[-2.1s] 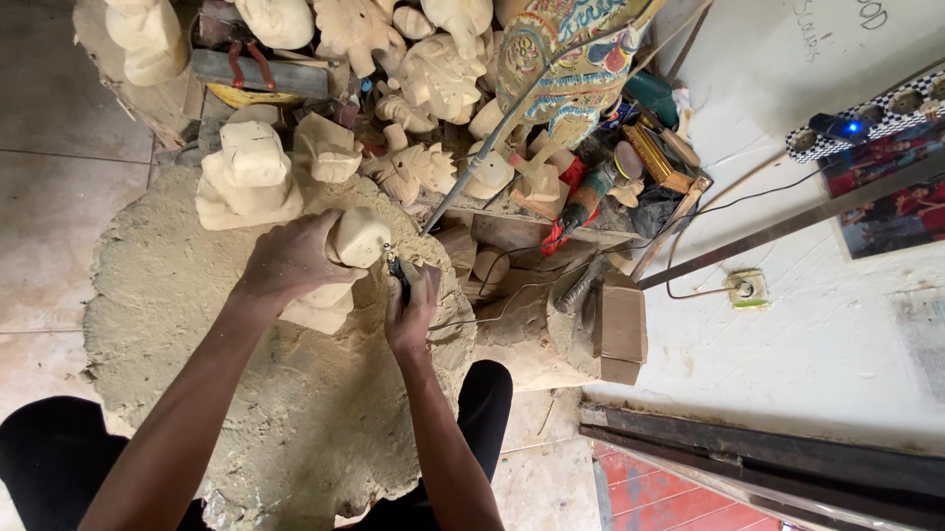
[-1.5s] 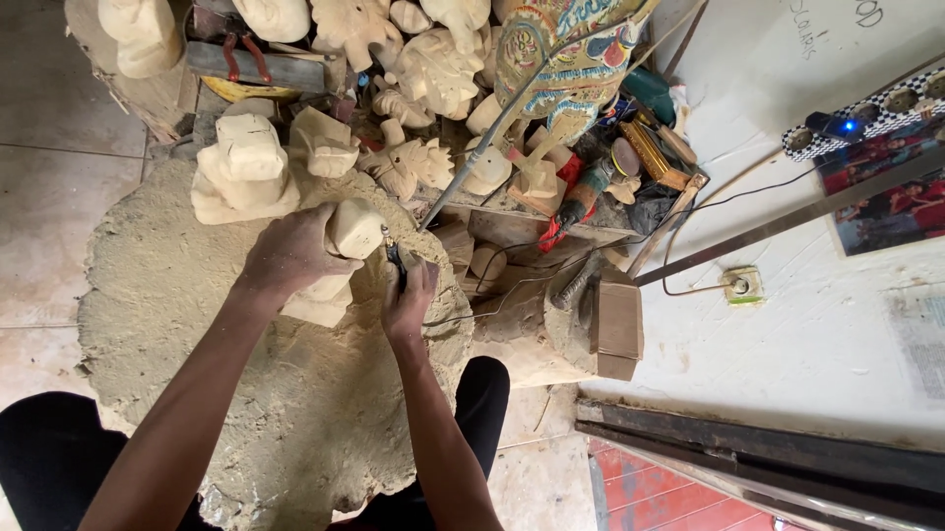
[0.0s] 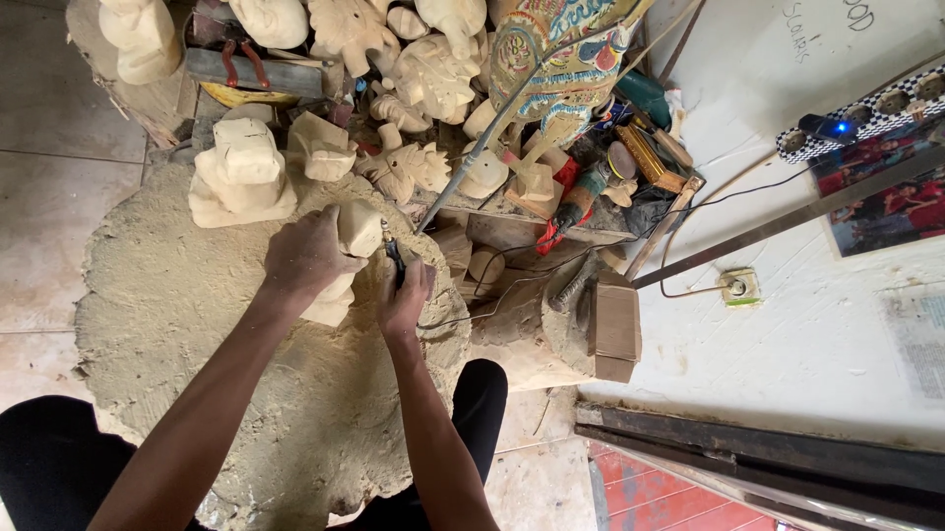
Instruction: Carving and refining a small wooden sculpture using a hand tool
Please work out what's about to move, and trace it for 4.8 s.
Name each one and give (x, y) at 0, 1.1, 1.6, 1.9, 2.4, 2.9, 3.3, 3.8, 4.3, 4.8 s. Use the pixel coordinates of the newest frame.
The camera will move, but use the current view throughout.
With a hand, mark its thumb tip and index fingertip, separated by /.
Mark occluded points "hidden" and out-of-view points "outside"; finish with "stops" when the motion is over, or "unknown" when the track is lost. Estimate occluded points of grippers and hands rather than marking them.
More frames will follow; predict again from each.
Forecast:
pale wooden figurine with rounded head: (350, 242) (352, 243) (332, 244) (334, 243) (327, 240) (327, 242) (337, 245) stops
right hand: (390, 262)/(396, 252) (390, 264)/(398, 252) (383, 265)/(389, 251) (380, 266)/(387, 253) (373, 273)/(379, 259) (374, 270)/(380, 253) (384, 266)/(392, 252) stops

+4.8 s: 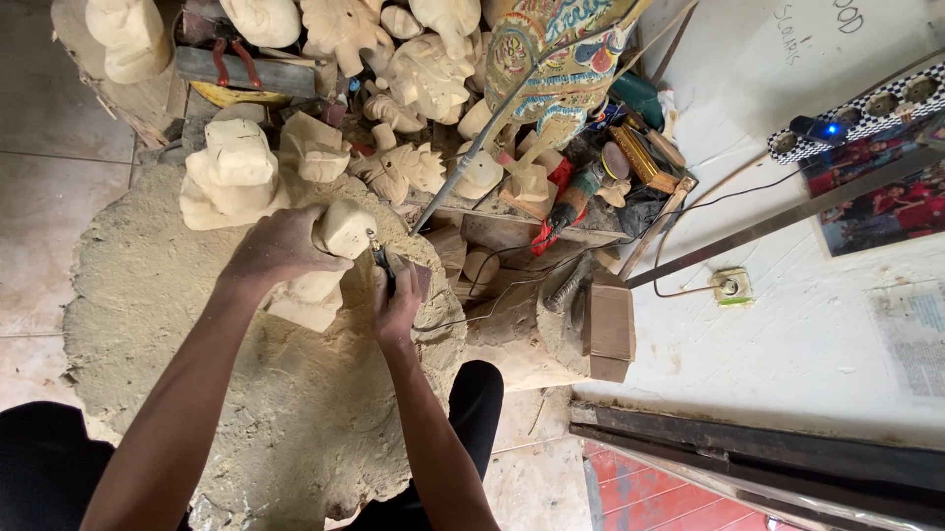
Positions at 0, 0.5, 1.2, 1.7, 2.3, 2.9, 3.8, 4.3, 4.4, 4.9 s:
pale wooden figurine with rounded head: (334, 243) (359, 239) (354, 243) (328, 225) (315, 229) (336, 236) (331, 239) (340, 243) stops
black rotary carving tool: (384, 265) (402, 268) (405, 267) (392, 264) (392, 263) (383, 262) (381, 272) (382, 267) stops
left hand: (350, 269)/(334, 220) (365, 256)/(359, 199) (364, 264)/(351, 208) (332, 246)/(322, 192) (318, 247)/(309, 205) (316, 254)/(326, 207) (322, 253)/(326, 222) (326, 252)/(329, 224) (328, 255)/(335, 215) (329, 248)/(335, 215)
right hand: (380, 271)/(387, 258) (394, 268)/(402, 256) (401, 266)/(412, 252) (386, 267)/(393, 256) (387, 262)/(392, 249) (378, 273)/(381, 261) (378, 282)/(382, 269) (375, 279)/(382, 269) (375, 278)/(383, 265) (380, 271)/(387, 259)

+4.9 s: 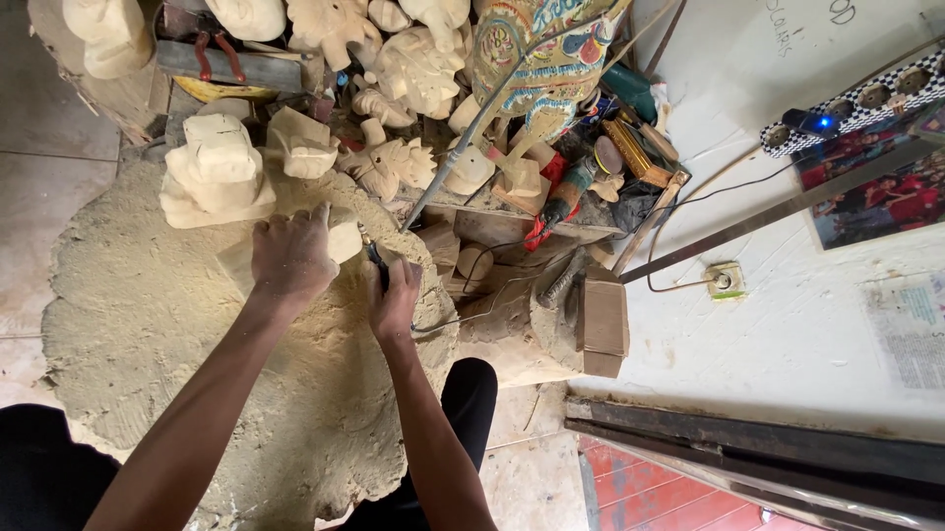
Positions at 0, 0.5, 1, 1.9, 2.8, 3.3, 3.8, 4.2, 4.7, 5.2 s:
black rotary carving tool: (378, 263) (373, 261) (379, 260) (369, 265) (374, 261) (368, 266) (369, 267) (357, 275) (377, 262) (361, 277)
right hand: (369, 268)/(376, 256) (367, 268)/(372, 256) (376, 265)/(379, 257) (364, 266)/(367, 257) (372, 267)/(375, 258) (362, 268)/(364, 259) (363, 268)/(366, 252) (354, 278)/(354, 266) (371, 267)/(376, 253) (355, 280)/(357, 261)

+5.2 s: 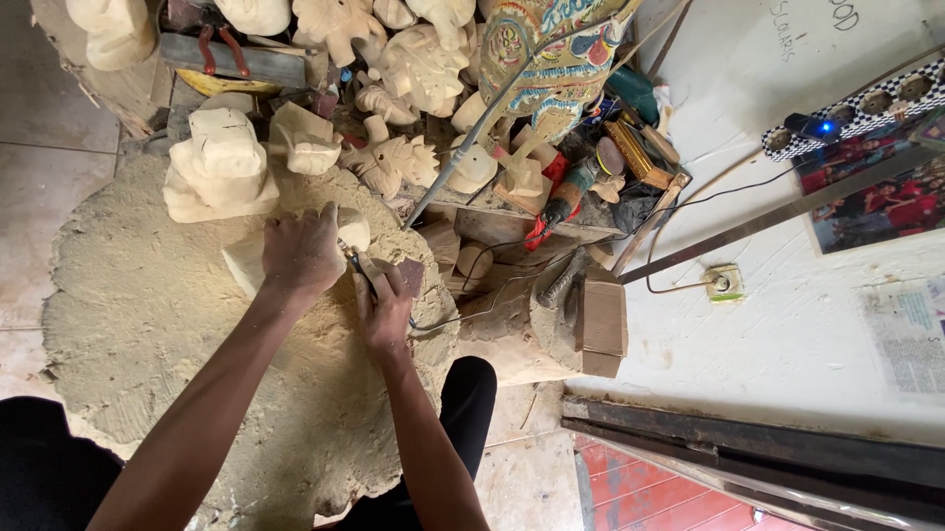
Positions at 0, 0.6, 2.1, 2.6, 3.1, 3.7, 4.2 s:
black rotary carving tool: (363, 273) (368, 264) (368, 264) (364, 268) (377, 261) (405, 269) (386, 266)
left hand: (333, 238)/(328, 213) (330, 242)/(331, 219) (322, 241)/(321, 216) (320, 244)/(318, 210) (318, 249)/(319, 198) (362, 250)/(330, 174) (360, 238)/(324, 169)
right hand: (357, 277)/(359, 258) (363, 268)/(367, 249) (365, 271)/(368, 254) (358, 274)/(362, 257) (373, 268)/(377, 253) (398, 270)/(408, 252) (377, 267)/(386, 254)

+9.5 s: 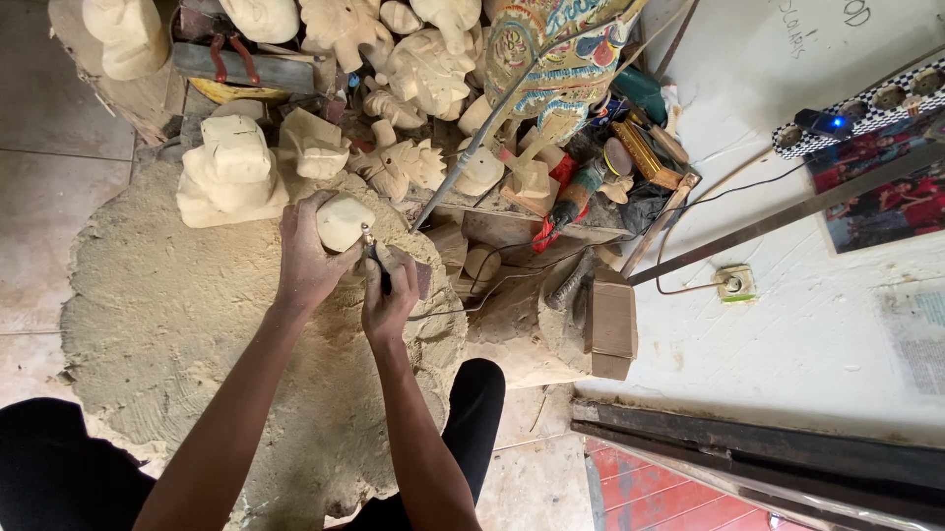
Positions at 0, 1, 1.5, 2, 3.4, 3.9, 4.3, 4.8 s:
black rotary carving tool: (375, 260) (381, 261) (378, 265) (374, 274) (371, 275) (379, 277) stops
left hand: (361, 244)/(332, 195) (362, 243)/(332, 197) (363, 243)/(332, 193) (354, 251)/(330, 198) (352, 260)/(333, 189) stops
right hand: (370, 260)/(375, 248) (375, 256)/(379, 244) (370, 259)/(372, 248) (365, 268)/(370, 257) (365, 276)/(372, 271) (371, 274)/(378, 266) stops

